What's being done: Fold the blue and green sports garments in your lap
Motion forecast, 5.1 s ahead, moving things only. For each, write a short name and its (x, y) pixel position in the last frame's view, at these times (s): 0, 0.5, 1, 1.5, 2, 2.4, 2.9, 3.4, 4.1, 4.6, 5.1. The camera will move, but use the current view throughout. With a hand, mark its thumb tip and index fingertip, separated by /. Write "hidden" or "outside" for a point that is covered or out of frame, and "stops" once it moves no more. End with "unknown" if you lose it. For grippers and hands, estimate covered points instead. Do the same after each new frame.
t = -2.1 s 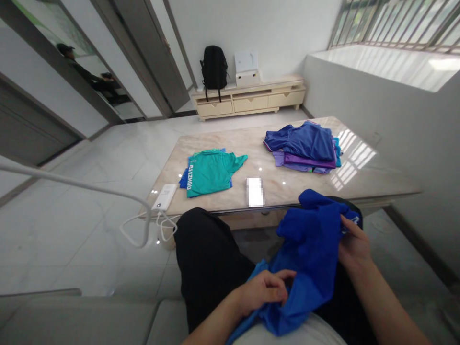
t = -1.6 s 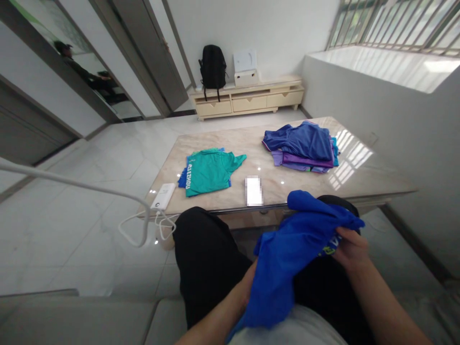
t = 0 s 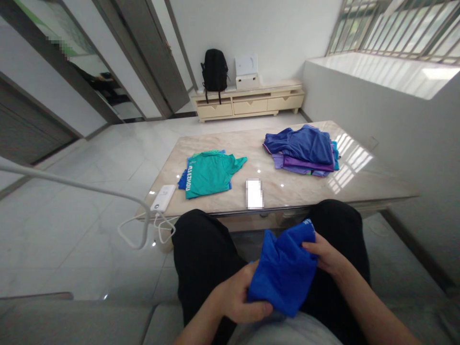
royal blue sports shirt with yellow-green print: (285, 270) (288, 265) (281, 255) (270, 247) (266, 254) (271, 241) (280, 237) (281, 236) (274, 262) (272, 257) (278, 251)
left hand: (271, 313)/(279, 305) (274, 271)/(271, 257) (264, 257)/(252, 254) (248, 242)/(245, 237) (243, 241)/(244, 238) (241, 238)/(243, 232) (280, 255)/(270, 231) (254, 237)/(261, 236) (271, 254)/(270, 240) (272, 252)/(272, 256) (252, 255)/(258, 255)
right hand: (301, 249)/(293, 240) (297, 267)/(294, 265) (292, 248)/(288, 249) (290, 247)/(290, 252) (293, 245)/(292, 252) (281, 222)/(284, 232) (302, 223)/(294, 225) (313, 227)/(306, 225) (274, 253)/(268, 250) (273, 255)/(267, 248) (295, 234)/(293, 233)

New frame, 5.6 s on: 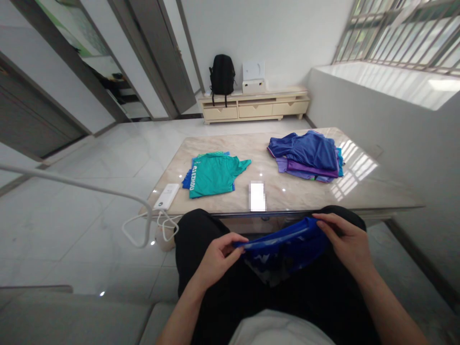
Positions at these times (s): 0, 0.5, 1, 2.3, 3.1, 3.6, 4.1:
royal blue sports shirt with yellow-green print: (282, 247) (278, 246) (278, 246) (272, 245) (287, 256) (277, 251) (272, 248)
left hand: (243, 250)/(248, 242) (239, 239)/(243, 238) (240, 241)/(243, 238) (276, 243)/(275, 243) (276, 260)/(283, 262) (267, 241)/(271, 241) (257, 232)/(261, 224)
right hand: (318, 223)/(313, 216) (314, 227)/(310, 224) (312, 226)/(310, 225) (277, 245)/(275, 247) (289, 264)/(282, 223) (282, 248)/(278, 243) (285, 250)/(273, 246)

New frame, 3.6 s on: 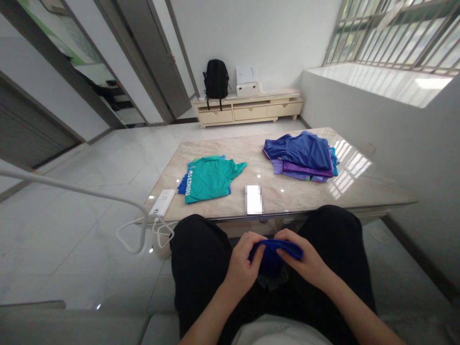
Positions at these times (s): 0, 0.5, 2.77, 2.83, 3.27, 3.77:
royal blue sports shirt with yellow-green print: (273, 255) (268, 253) (330, 140) (313, 169) (299, 206) (278, 178)
left hand: (263, 246)/(267, 245) (252, 236)/(257, 228) (300, 157)/(298, 154) (297, 185)/(294, 184) (283, 209)/(285, 206) (284, 207)/(284, 200)

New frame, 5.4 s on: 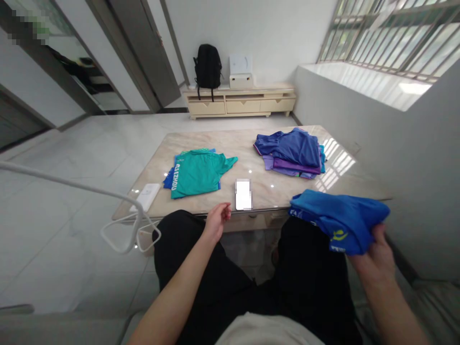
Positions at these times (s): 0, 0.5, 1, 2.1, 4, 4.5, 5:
royal blue sports shirt with yellow-green print: (342, 218) (406, 211) (340, 107) (292, 147) stops
green sports shirt with white lettering: (200, 172) (200, 172) (200, 172) (200, 172) (263, 262) (271, 268) (267, 268)
left hand: (227, 205)/(229, 205) (227, 208)/(229, 209) (225, 204)/(226, 207) (203, 180)/(198, 174) (245, 233)/(254, 235) (254, 231)/(258, 236) (257, 261)/(274, 264)
right hand: (380, 217)/(352, 204) outside/(431, 191) (309, 143)/(309, 141) (293, 170)/(293, 169) unknown

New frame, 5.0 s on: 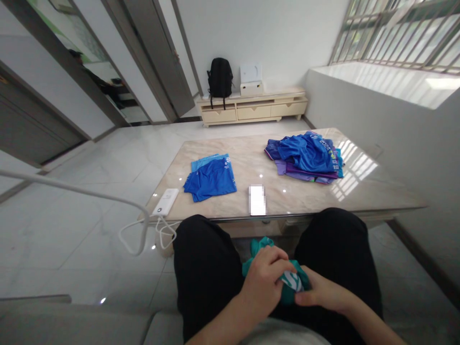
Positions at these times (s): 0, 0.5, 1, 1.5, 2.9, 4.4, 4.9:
green sports shirt with white lettering: (284, 276) (274, 252) (262, 275) (268, 256) (275, 285) (260, 270) (266, 265)
left hand: (274, 268)/(292, 271) (257, 261)/(280, 255) (282, 301)/(296, 305) (238, 266)/(259, 258) (234, 331)/(240, 306) (233, 266)/(239, 268) (229, 274)/(238, 279)
right hand: (294, 292)/(283, 282) (310, 246)/(305, 245) (269, 289)/(260, 284) (296, 250)/(305, 248) (314, 265)/(306, 264) (300, 261)/(293, 259) (299, 254)/(298, 247)

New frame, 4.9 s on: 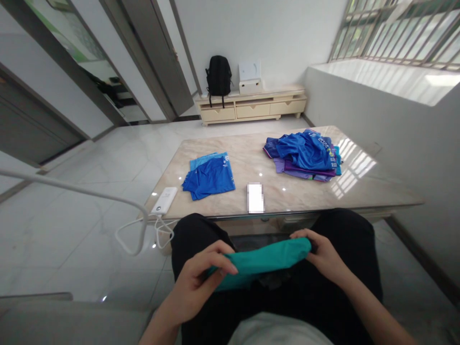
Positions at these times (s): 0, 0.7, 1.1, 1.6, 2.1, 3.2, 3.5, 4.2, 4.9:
green sports shirt with white lettering: (262, 261) (262, 261) (248, 270) (249, 279) (253, 276) (316, 244) (319, 244) (283, 269) (282, 271)
left hand: (225, 269)/(234, 274) (226, 262)/(237, 258) (235, 272)/(248, 271) (238, 286)/(252, 286) (228, 276)/(249, 271) (245, 246)/(247, 248) (248, 238)/(254, 238) (270, 259)/(270, 255) (271, 258)/(271, 260)
right hand: (296, 251)/(295, 243) (303, 236)/(295, 231) (277, 262)/(270, 250) (264, 292)/(266, 283) (276, 278)/(271, 275) (363, 225)/(371, 223) (367, 213)/(362, 210) (275, 259)/(271, 259) (276, 263)/(274, 264)

